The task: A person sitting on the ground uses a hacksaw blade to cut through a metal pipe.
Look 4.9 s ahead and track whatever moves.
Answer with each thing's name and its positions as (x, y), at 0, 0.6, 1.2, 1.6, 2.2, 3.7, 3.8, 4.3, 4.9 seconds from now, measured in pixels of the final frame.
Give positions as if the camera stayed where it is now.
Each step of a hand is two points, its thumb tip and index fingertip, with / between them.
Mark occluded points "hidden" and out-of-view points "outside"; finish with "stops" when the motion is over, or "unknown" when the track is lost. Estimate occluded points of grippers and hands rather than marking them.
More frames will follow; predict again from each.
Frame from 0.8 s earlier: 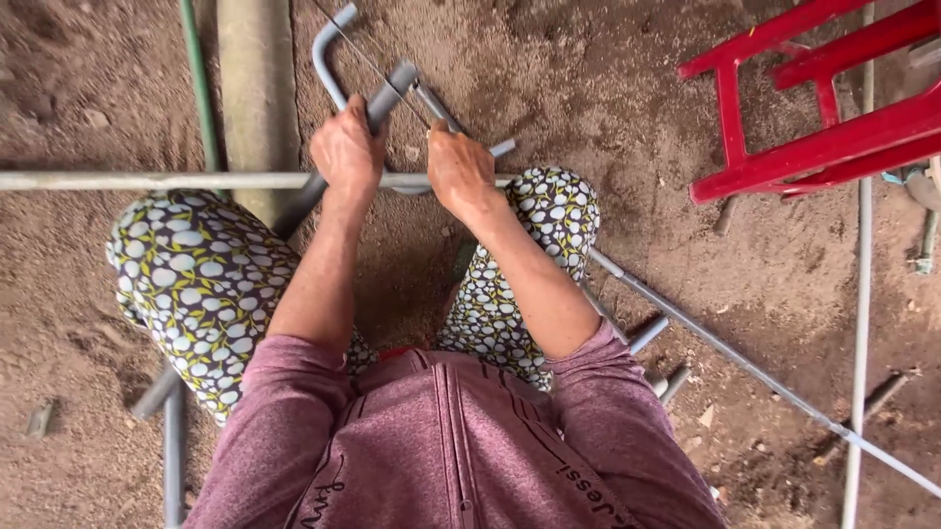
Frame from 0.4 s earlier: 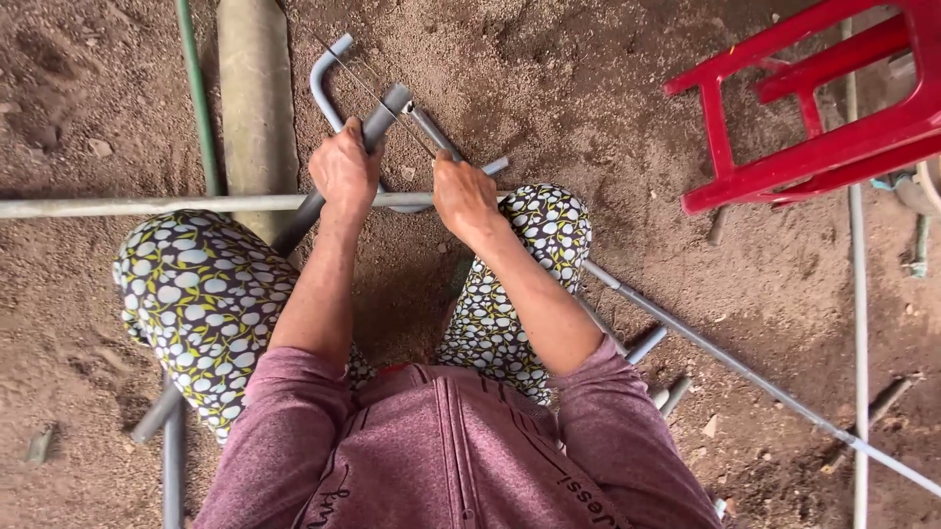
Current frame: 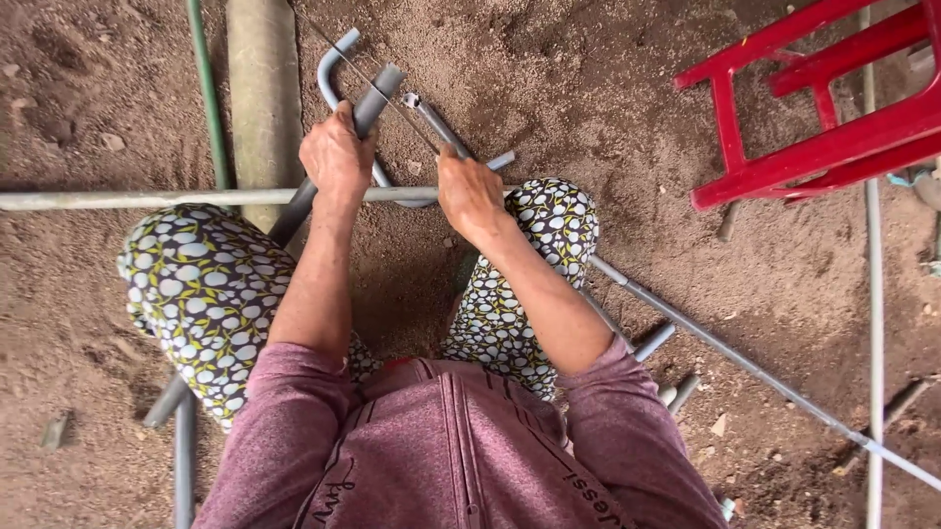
thick dark gray pipe: (298, 207) (295, 220) (294, 224) (288, 225) (295, 210) (286, 210) (280, 207) (268, 203) (262, 202)
hacksaw blade with white wrapped grip: (376, 88) (364, 83) (370, 87) (388, 97) (387, 98) (366, 71) (368, 76) (361, 79) (352, 70)
left hand: (370, 130)/(353, 126) (369, 134)/(356, 132) (377, 147)/(368, 138) (392, 154)/(385, 137) (361, 121)/(350, 121) (370, 126)/(354, 117) (360, 123)/(348, 111) (353, 112)/(341, 106) (341, 113)/(327, 98)
right hand: (449, 163)/(449, 153) (440, 153)/(438, 141) (444, 165)/(445, 153) (448, 160)/(451, 144) (445, 161)/(451, 156) (437, 151)/(434, 143) (434, 156)/(438, 148) (429, 153)/(433, 146) (428, 149)/(432, 139)

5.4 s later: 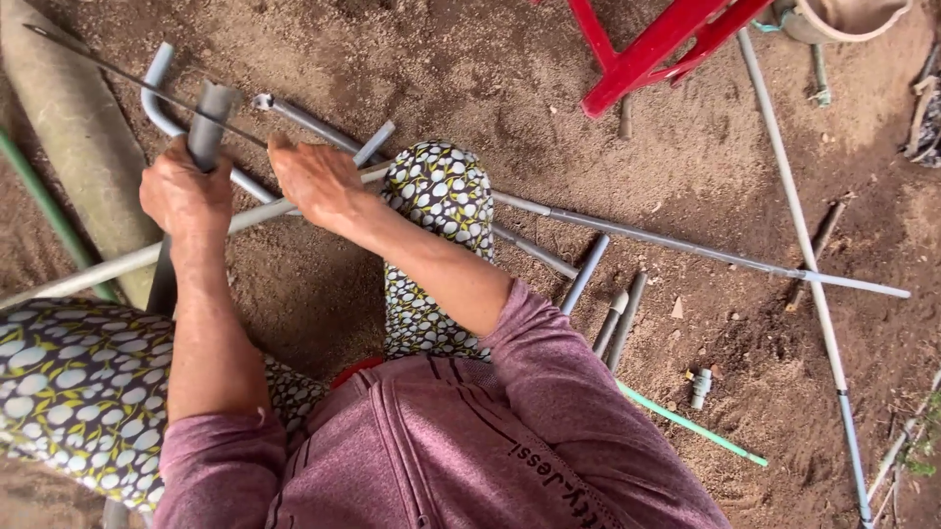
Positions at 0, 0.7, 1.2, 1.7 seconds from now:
thick dark gray pipe: (163, 279) (174, 275) (176, 304) (123, 352)
hacksaw blade with white wrapped grip: (162, 94) (223, 134) (224, 140) (335, 60)
left hand: (219, 157)/(198, 152) (209, 161)/(196, 169) (231, 191)/(216, 185) (167, 222)/(134, 219)
right hand: (284, 160)/(286, 149) (304, 180)/(313, 180) (331, 202)/(333, 206) (334, 138)/(323, 151)

